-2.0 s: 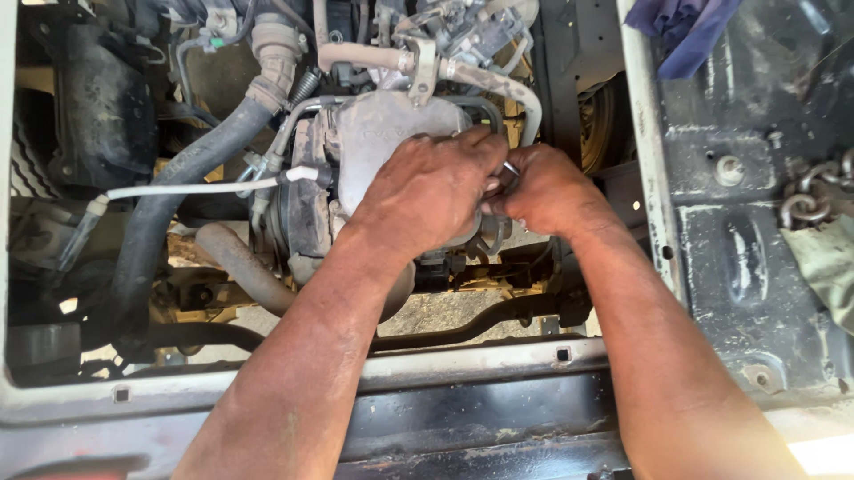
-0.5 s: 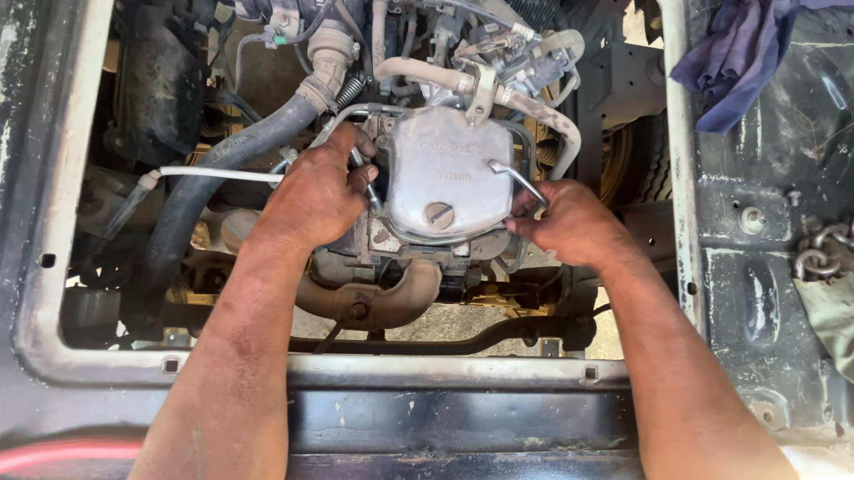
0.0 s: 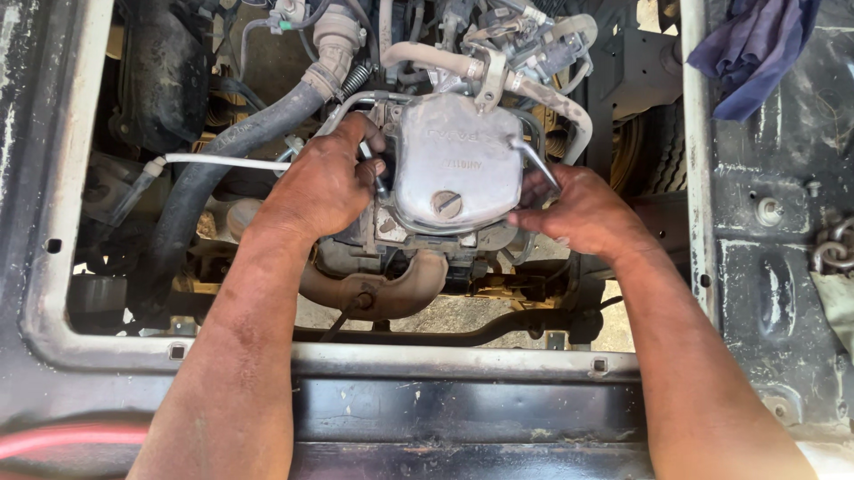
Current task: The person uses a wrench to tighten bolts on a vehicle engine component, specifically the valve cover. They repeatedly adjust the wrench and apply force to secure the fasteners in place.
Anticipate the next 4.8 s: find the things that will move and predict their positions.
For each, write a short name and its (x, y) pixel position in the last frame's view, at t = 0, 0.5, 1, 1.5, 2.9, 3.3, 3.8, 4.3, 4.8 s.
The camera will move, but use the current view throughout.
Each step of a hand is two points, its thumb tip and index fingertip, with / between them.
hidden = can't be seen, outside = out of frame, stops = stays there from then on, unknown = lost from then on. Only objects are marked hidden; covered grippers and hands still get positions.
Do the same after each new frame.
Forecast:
silver double-ended ring wrench: (551, 179) (554, 183) (554, 182) (623, 151) (373, 285) (494, 176) (449, 268) (417, 287) (391, 90)
slim metal socket extension: (372, 167) (378, 173) (382, 183) (384, 181) (398, 179) (390, 185) (382, 178) (388, 176) (382, 167)
left hand: (382, 171)/(374, 151) (387, 190)/(390, 172) (391, 195)/(398, 178) (391, 196)/(398, 187) (389, 196)/(397, 178) (398, 205)/(392, 187) (392, 197)/(385, 181) (392, 200)/(389, 181) (395, 193)/(393, 180)
right hand: (514, 223)/(525, 208) (515, 222)/(535, 219) (520, 223)/(529, 214) (586, 168)/(591, 164) (384, 211)/(370, 216) (455, 187)/(441, 191) (419, 188)/(414, 197) (403, 215)/(395, 212) (361, 111)/(390, 93)

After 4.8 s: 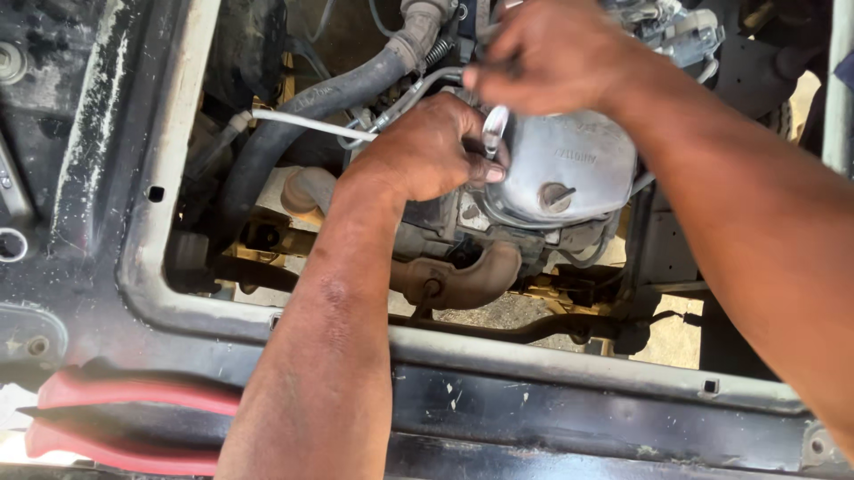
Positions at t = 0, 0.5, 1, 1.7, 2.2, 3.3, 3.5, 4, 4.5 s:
silver double-ended ring wrench: (506, 67) (491, 263) (603, 129) (552, 276) (450, 267) (566, 36) (559, 225) (466, 266) (500, 66)
left hand: (502, 180)/(496, 165) (492, 176)/(502, 158) (502, 174)/(500, 152) (493, 181)/(508, 158) (473, 177)/(497, 161) (503, 183)/(492, 161) (503, 182)/(489, 163) (482, 181)/(485, 172) (512, 180)/(486, 141)
right hand: (473, 85)/(497, 70) (502, 176)/(477, 201) (542, 135)/(552, 155) (541, 207)/(512, 221) (486, 199)/(467, 198) (505, 25)/(540, 67) (532, 167)/(516, 183) (492, 177)/(464, 196) (495, 104)/(510, 96)

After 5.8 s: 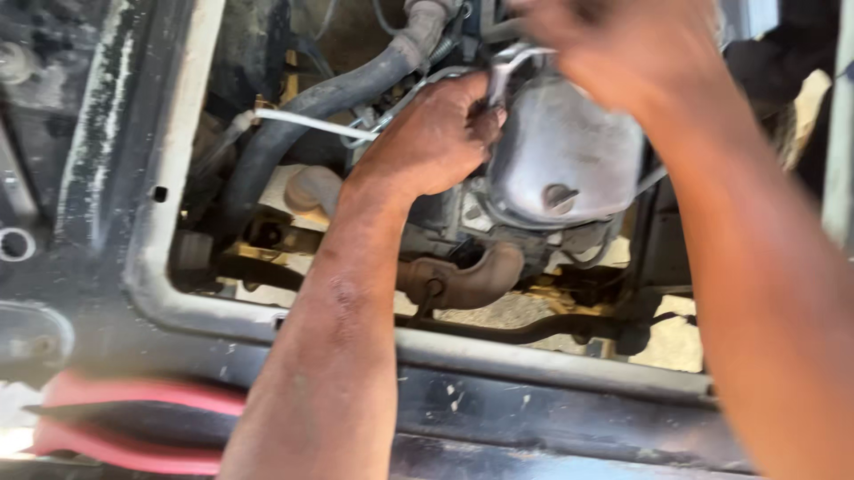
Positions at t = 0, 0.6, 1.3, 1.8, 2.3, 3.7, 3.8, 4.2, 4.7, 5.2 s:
silver double-ended ring wrench: (594, 51) (613, 119) (595, 119) (584, 131) (571, 130) (606, 113) (616, 129) (513, 291) (552, 266) (568, 42)
slim metal socket extension: (494, 93) (395, 10) hidden hidden hidden (481, 164) (483, 165) (493, 170) (480, 166) (487, 163)
left hand: (501, 129)/(503, 120) (394, 90)/outside unknown
right hand: outside/(604, 75) (554, 81)/(572, 107) (526, 90)/(554, 108) (542, 110)/(555, 115) (547, 113)/(551, 115) (546, 86)/(567, 95) (566, 80)/(566, 101) (509, 192)/(487, 211) (513, 204)/(501, 192) (504, 38)/(529, 68)

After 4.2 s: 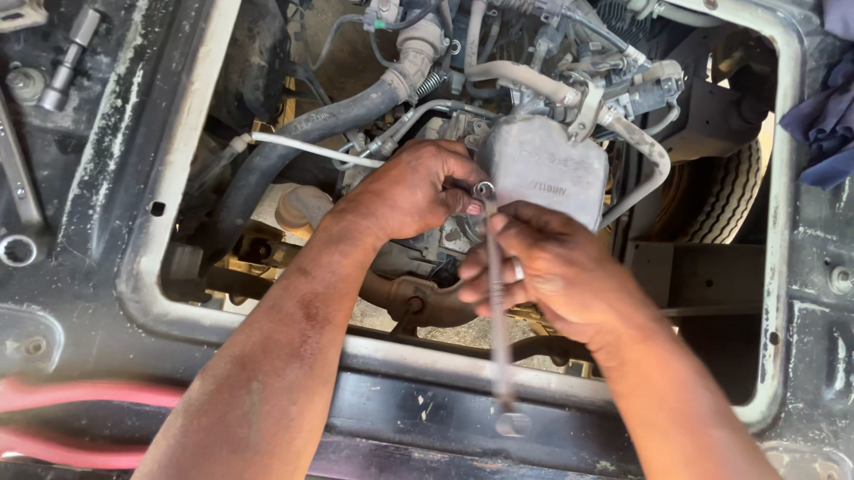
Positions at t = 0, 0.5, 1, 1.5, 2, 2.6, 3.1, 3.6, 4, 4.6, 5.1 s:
silver double-ended ring wrench: (498, 304) (536, 282) (548, 81) (443, 286) (572, 137) (544, 214) (435, 277) (512, 100) (580, 182) (435, 260) (528, 292)
slim metal socket extension: (482, 192) (470, 188) (476, 186) (486, 187) (481, 181) (475, 186) (485, 185) (481, 180) (478, 185) (492, 177) (475, 188)
left hand: (476, 210)/(487, 195) (475, 210)/(481, 189) (485, 213)/(483, 188) (469, 208)/(477, 196) (487, 212)/(477, 193) (486, 217)/(482, 191) (468, 214)/(475, 202) (493, 212)/(487, 187) (488, 214)/(478, 189) (470, 201)/(471, 202) (477, 209)/(468, 189)
right hand: (494, 212)/(475, 229) (499, 224)/(490, 213) (490, 76)/(514, 102) (470, 211)/(444, 223) (495, 153)/(495, 139) (531, 171)/(521, 182) (466, 218)/(436, 223) (489, 108)/(502, 115) (533, 124)/(541, 160) (476, 178)/(447, 208) (474, 203)/(473, 230)

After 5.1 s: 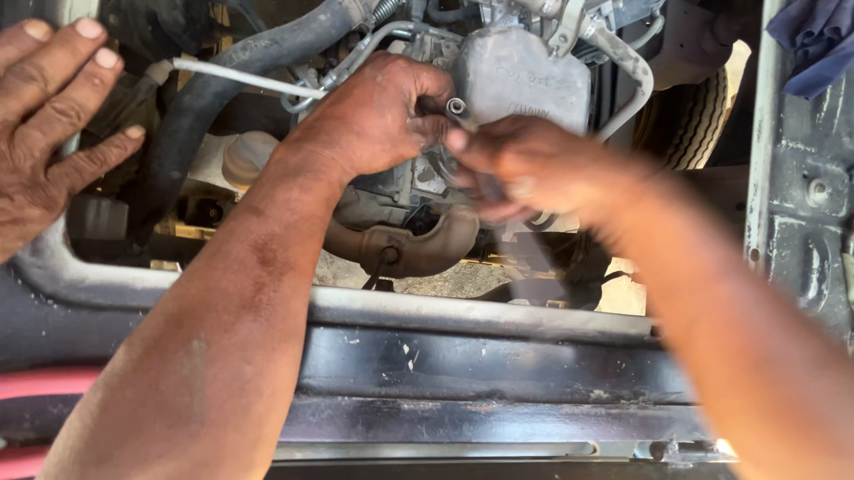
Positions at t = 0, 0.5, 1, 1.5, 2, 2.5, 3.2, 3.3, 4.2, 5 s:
silver double-ended ring wrench: (514, 227) (459, 4) (494, 127) (469, 111) (475, 110) (487, 121) (484, 124) (491, 128) (476, 132) (461, 154)
slim metal socket extension: (455, 108) (448, 101) hidden hidden hidden (442, 109) hidden hidden (438, 114) (443, 122)
left hand: (457, 134)/(446, 111) (459, 131)/(452, 110) (431, 134)/(442, 114) (437, 140)/(451, 115) (435, 141)/(440, 119) (433, 151)/(440, 125) (433, 150)/(436, 140) (435, 150)/(440, 138) (433, 151)/(433, 138) (446, 159)/(430, 141)
right hand: (455, 125)/(453, 160) (468, 34)/(484, 4) (430, 117)/(473, 131) (446, 122)/(453, 90) (432, 119)/(453, 102) (436, 136)/(461, 118) (435, 138)/(457, 115) (447, 140)/(456, 108) (434, 151)/(460, 108) (470, 166)/(445, 119)

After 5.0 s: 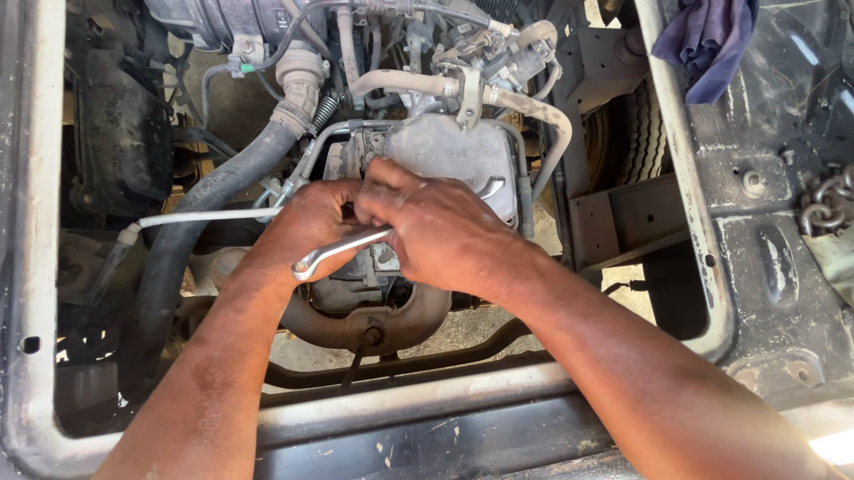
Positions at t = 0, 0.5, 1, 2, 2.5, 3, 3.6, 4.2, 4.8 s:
silver double-ended ring wrench: (398, 227) (407, 223) (411, 202) (414, 208) (414, 204) (426, 160) (459, 114) (432, 132) (425, 147)
slim metal socket extension: (375, 204) (379, 207) hidden hidden hidden (393, 189) (423, 148) (413, 158) (403, 167)
left hand: (388, 232)/(372, 220) (387, 236)/(378, 219) (391, 235)/(387, 214) (385, 236)/(382, 199) (373, 241)/(382, 209) (383, 238)/(384, 218) (383, 235)/(378, 223) (743, 163)/(740, 137) (357, 121)/(364, 76)
right hand: (408, 234)/(375, 202) (394, 239)/(372, 209) (375, 235)/(369, 204) (390, 224)/(367, 203) (374, 229)/(373, 210) (399, 163)/(382, 144) (428, 113)/(429, 89) (420, 126)/(428, 87) (405, 139)/(433, 101)

